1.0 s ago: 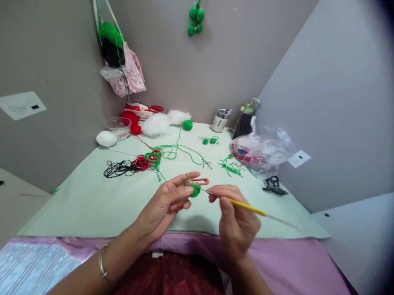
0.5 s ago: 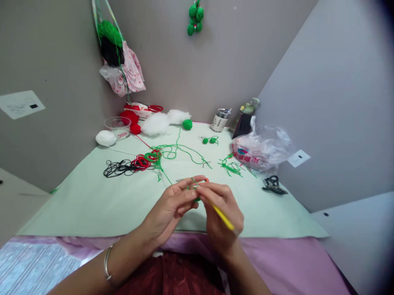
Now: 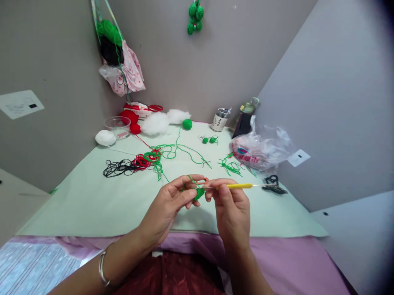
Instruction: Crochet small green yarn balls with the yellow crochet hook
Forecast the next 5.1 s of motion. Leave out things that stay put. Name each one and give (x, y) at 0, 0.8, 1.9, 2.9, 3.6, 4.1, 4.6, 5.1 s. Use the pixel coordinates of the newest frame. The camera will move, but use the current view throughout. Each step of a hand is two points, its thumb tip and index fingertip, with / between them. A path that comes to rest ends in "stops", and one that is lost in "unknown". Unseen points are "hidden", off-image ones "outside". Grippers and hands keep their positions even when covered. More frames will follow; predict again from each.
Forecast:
yellow crochet hook: (238, 186) (231, 219) (235, 196) (239, 192) (214, 232) (236, 202) (233, 197) (238, 191)
right hand: (221, 184)/(211, 186) (207, 201)/(199, 194) (213, 188)/(205, 188) (218, 187)/(209, 188) (205, 203)/(195, 197) (209, 192)/(201, 188) (214, 189)/(206, 188) (219, 186)/(210, 189)

